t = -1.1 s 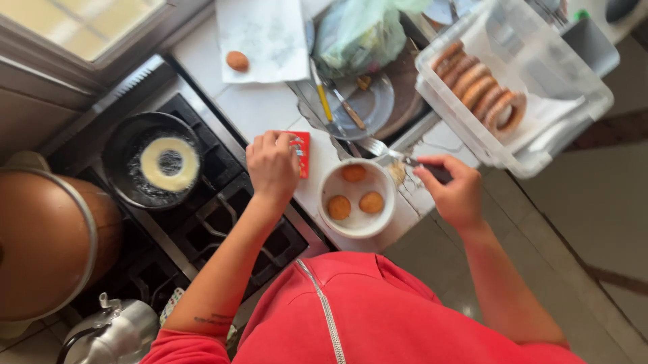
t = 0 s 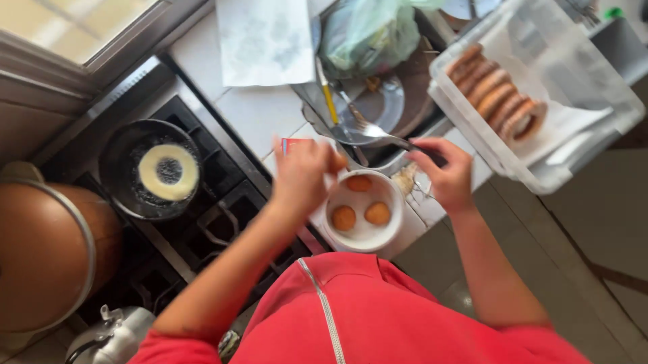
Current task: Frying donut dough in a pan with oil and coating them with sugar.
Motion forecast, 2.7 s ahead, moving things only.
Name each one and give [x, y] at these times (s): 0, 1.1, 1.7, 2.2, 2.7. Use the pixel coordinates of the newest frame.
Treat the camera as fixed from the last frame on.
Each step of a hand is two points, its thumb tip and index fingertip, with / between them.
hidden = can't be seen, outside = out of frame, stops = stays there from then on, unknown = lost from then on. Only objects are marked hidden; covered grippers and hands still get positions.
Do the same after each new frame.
white sugar bowl: [362, 210] [358, 219] [321, 230] [314, 249] [309, 263]
black-handled fork: [397, 142] [446, 188] stops
fried dough ball: [337, 162] [355, 214] [303, 234] [281, 269] [279, 273]
left hand: [332, 175]/[323, 152] [280, 235]/[268, 222] [272, 236]/[281, 217] [250, 252]/[279, 229] [268, 269]/[279, 240]
right hand: [414, 154]/[414, 145] [398, 210]/[401, 194] [365, 225]/[365, 203] [358, 238]/[356, 214] [355, 244]/[351, 221]

